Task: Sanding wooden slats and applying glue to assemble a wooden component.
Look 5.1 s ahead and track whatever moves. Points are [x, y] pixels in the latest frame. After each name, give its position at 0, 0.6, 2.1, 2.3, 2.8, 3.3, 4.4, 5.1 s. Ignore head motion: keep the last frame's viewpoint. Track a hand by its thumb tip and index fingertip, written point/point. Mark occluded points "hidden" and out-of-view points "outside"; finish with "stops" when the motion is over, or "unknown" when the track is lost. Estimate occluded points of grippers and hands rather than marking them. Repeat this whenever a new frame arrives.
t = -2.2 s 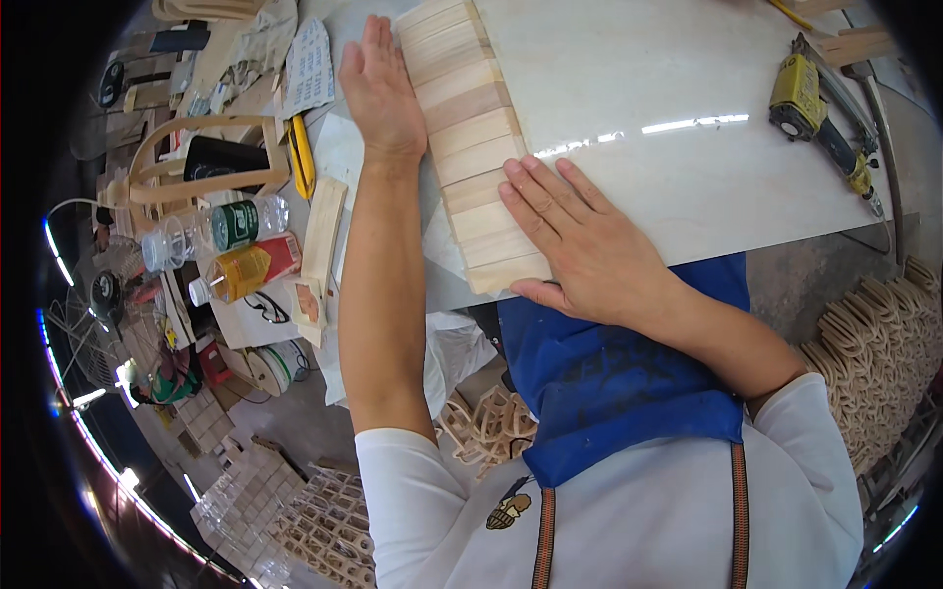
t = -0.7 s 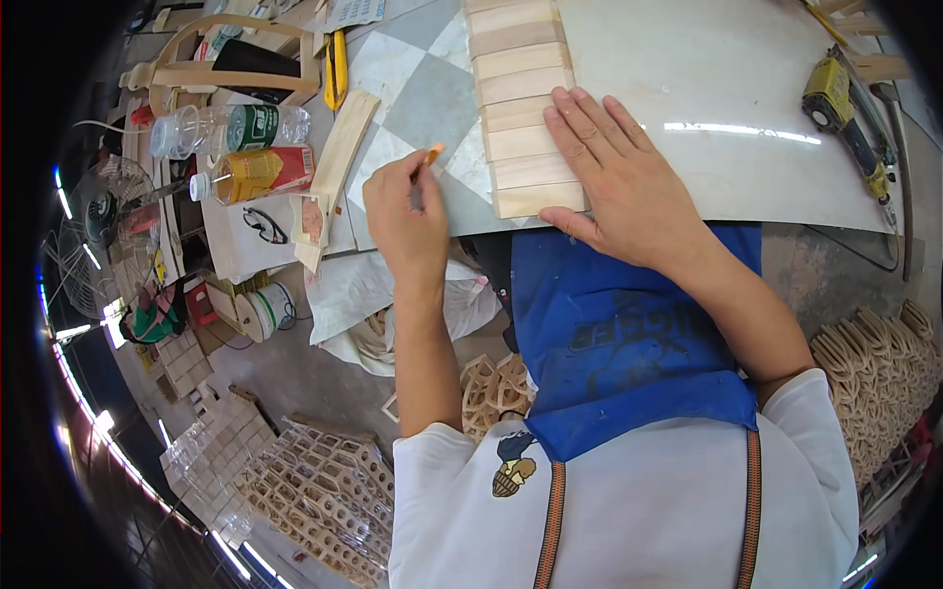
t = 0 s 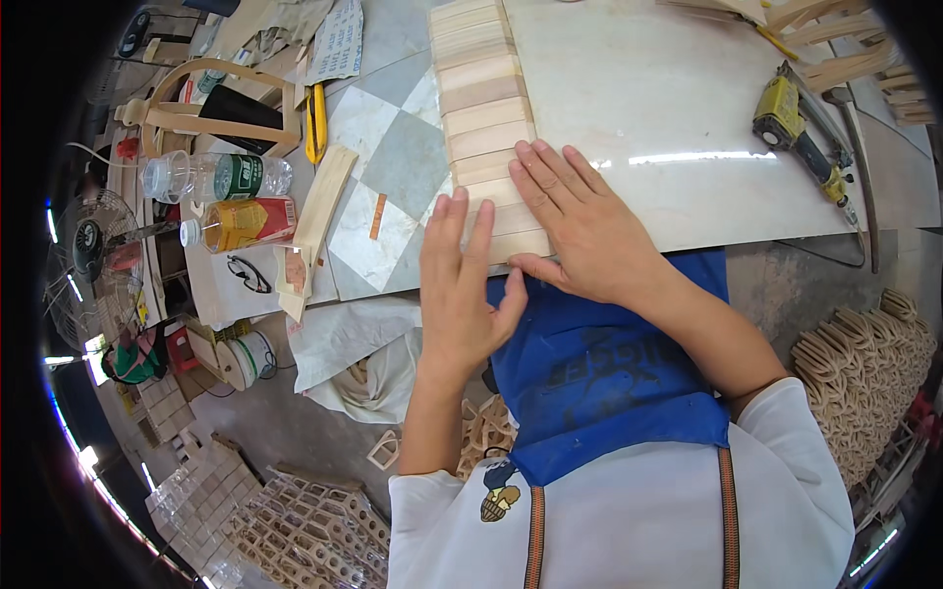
white glue bottle with red nozzle: hidden outside outside outside outside [353, 176] [386, 195] [383, 188]
left hand: [501, 267]/[483, 208] [511, 262]/[518, 163] [516, 223]/[522, 167] [515, 204]/[517, 148] [554, 203]/[536, 147] [597, 222]/[581, 162] [629, 290]/[618, 208] [605, 303]/[601, 226]
right hand: [517, 257]/[516, 164] [516, 258]/[516, 169] outside outside outside [442, 129]/[433, 50] [414, 239]/[407, 144] [421, 200]/[420, 100]

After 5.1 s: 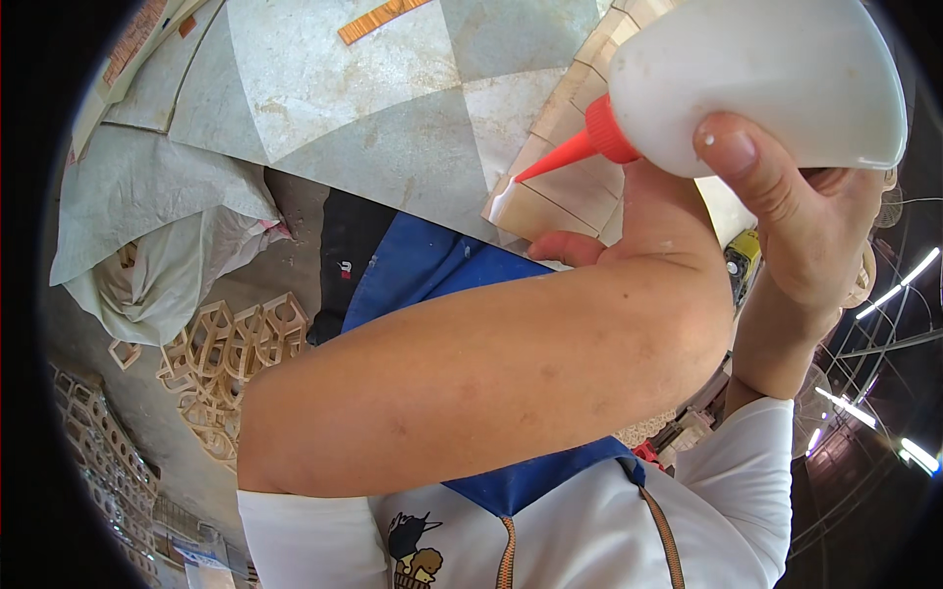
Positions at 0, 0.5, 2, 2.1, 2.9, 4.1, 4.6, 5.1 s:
white glue bottle with red nozzle: [737, 85] [757, 68] [778, 17] [778, 18] [786, 9] [800, 0] stops
left hand: [570, 327]/[603, 244] [563, 221]/[569, 209] [542, 211]/[601, 143] [540, 211]/[602, 143] [526, 216]/[619, 132] [516, 222]/[612, 141] [509, 230]/[616, 141] [504, 238]/[615, 146]
right hand: [699, 146]/[715, 16] [712, 91]/[742, 12] [748, 5]/outside [751, 7]/outside outside outside outside outside

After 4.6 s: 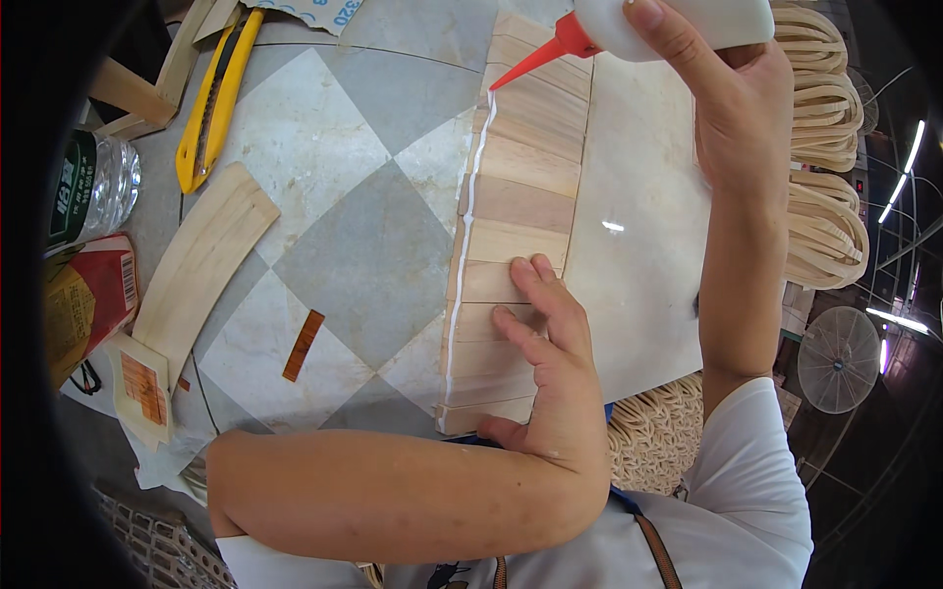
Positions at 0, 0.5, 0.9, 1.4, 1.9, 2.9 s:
white glue bottle with red nozzle: [663, 21] [668, 10] [673, 5] [682, 7] [729, 131] [682, 120]
left hand: [468, 404]/[535, 289] [468, 410]/[537, 292] [473, 399]/[536, 291] [480, 396]/[537, 293] [504, 360]/[523, 291] unknown
right hand: [622, 6]/outside outside outside outside [717, 77]/[730, 86] [693, 91]/[693, 99]

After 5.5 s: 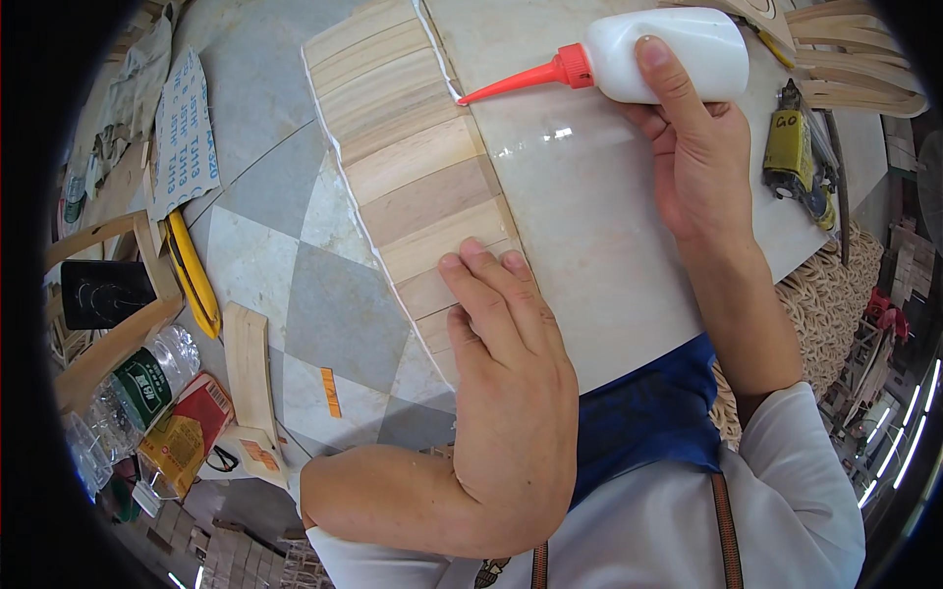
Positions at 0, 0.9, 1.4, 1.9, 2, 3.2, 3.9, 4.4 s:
white glue bottle with red nozzle: [656, 56] [670, 78] [682, 108] [687, 138] [690, 145] [692, 209] [686, 202] [695, 232]
left hand: [505, 352]/[503, 269] [497, 354]/[500, 269] [500, 353]/[501, 266] [493, 351]/[496, 265] [491, 352]/[495, 264] [466, 376]/[494, 255] stops
right hand: [639, 40]/[633, 38] [651, 59]/[642, 49] [668, 90]/[661, 76] [684, 130]/[667, 107] [686, 138]/[671, 114] [677, 215]/[677, 173] [675, 201]/[673, 167] [687, 233]/[686, 191]

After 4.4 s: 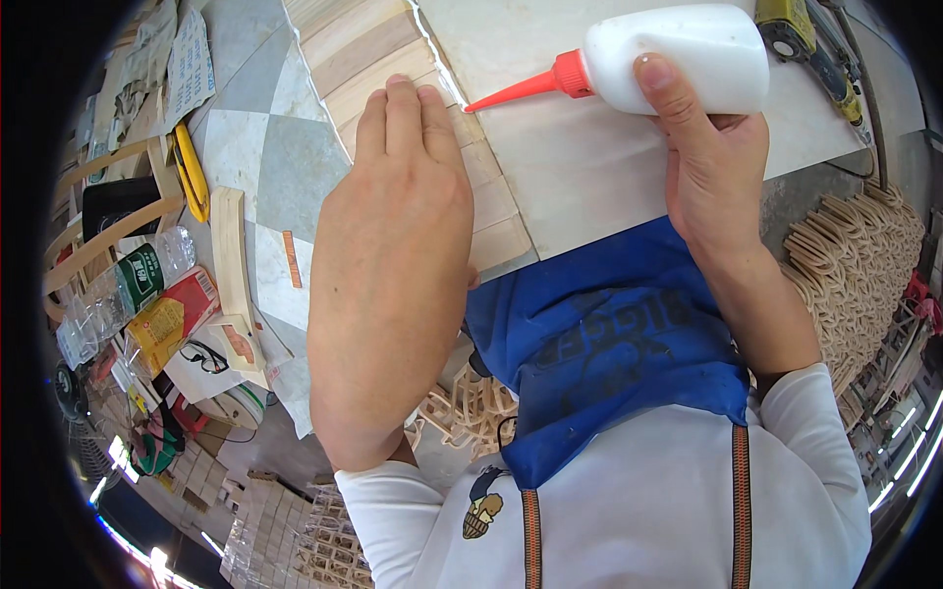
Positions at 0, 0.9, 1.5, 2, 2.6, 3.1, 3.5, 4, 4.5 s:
white glue bottle with red nozzle: [663, 62] [678, 115] [686, 133] [693, 158] [699, 191] [679, 102] [687, 122] [721, 153] outside
right hand: [642, 49]/[648, 28] [656, 118]/[659, 76] [665, 137]/[673, 93] [676, 168]/[684, 118] [671, 212]/[681, 155] [650, 96]/[655, 71] [664, 114]/[666, 80] [706, 166]/[695, 122] outside

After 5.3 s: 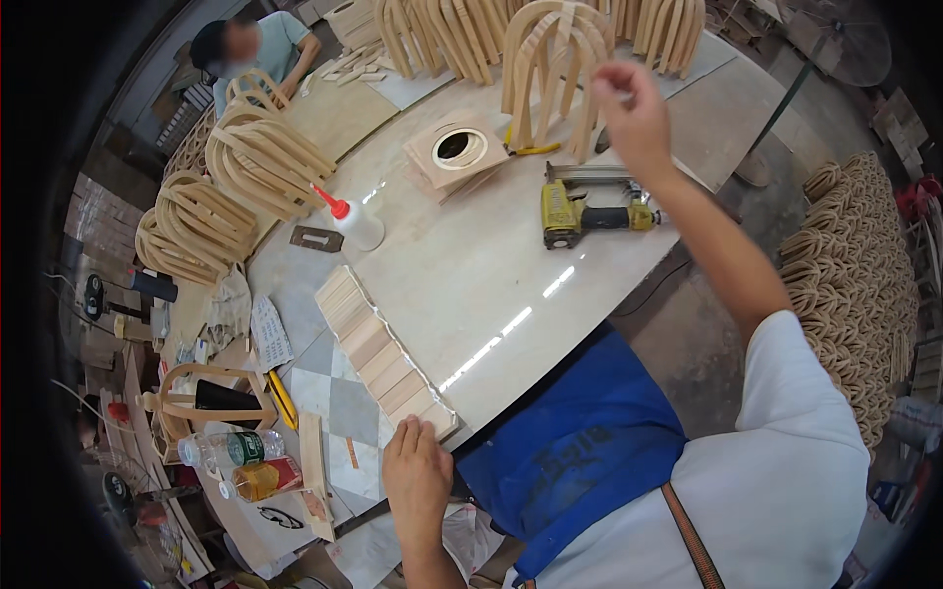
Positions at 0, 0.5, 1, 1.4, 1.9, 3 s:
bentwood dome frame: [557, 66] [561, 71] [549, 113] [419, 287] [382, 301] [361, 318]
short wooden slat: [436, 424] [435, 419] [432, 419] [435, 431] [520, 409] [511, 333]
left hand: [436, 452]/[428, 428] [430, 445]/[424, 427] [429, 445]/[424, 431] [429, 453]/[425, 439] [526, 425]/[515, 407] [496, 370]/[478, 350]
right hand: [596, 88]/[596, 76] [604, 45]/[600, 33] [678, 19]/[677, 19] [489, 326]/[481, 289] [550, 413]/[527, 390] [527, 309]/[528, 305]

